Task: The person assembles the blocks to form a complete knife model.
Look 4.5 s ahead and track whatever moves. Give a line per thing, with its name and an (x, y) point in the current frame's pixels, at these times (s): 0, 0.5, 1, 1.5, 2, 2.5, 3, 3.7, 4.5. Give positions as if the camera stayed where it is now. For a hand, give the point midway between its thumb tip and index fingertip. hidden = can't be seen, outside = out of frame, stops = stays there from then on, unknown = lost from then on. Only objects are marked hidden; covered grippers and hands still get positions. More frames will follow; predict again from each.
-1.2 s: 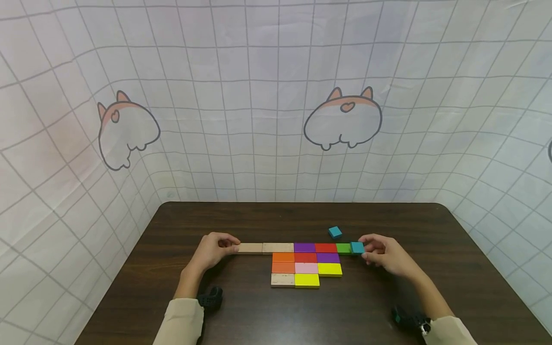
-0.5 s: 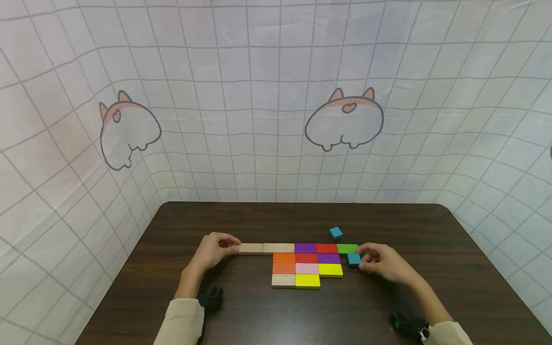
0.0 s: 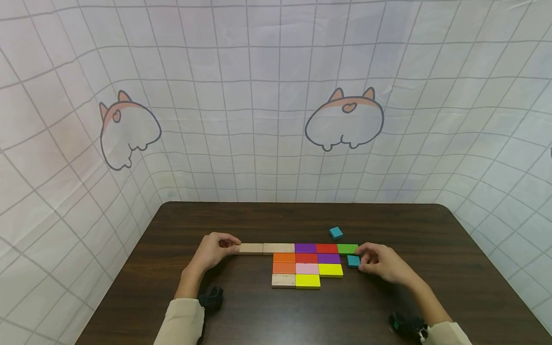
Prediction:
right hand: (353, 257) (352, 257) (348, 255) (346, 255) (345, 255) (346, 247) (341, 228) stops

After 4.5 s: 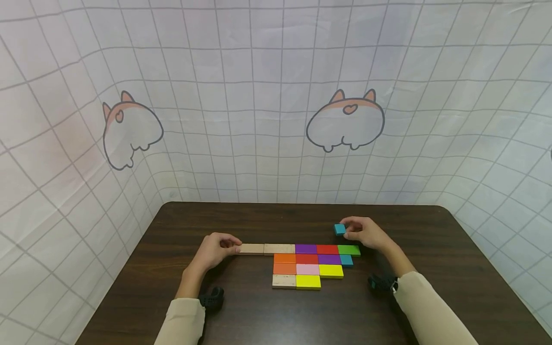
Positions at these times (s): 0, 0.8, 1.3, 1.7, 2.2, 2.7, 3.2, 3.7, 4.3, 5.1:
small teal square block: (340, 229) (351, 248) (343, 273) (341, 279) (344, 282) (342, 282) (338, 283) (332, 283) (329, 283) (326, 283)
right hand: (339, 227) (350, 248) (343, 269) (342, 276) (345, 279) (344, 278) (339, 279) (332, 279) (329, 278) (327, 278)

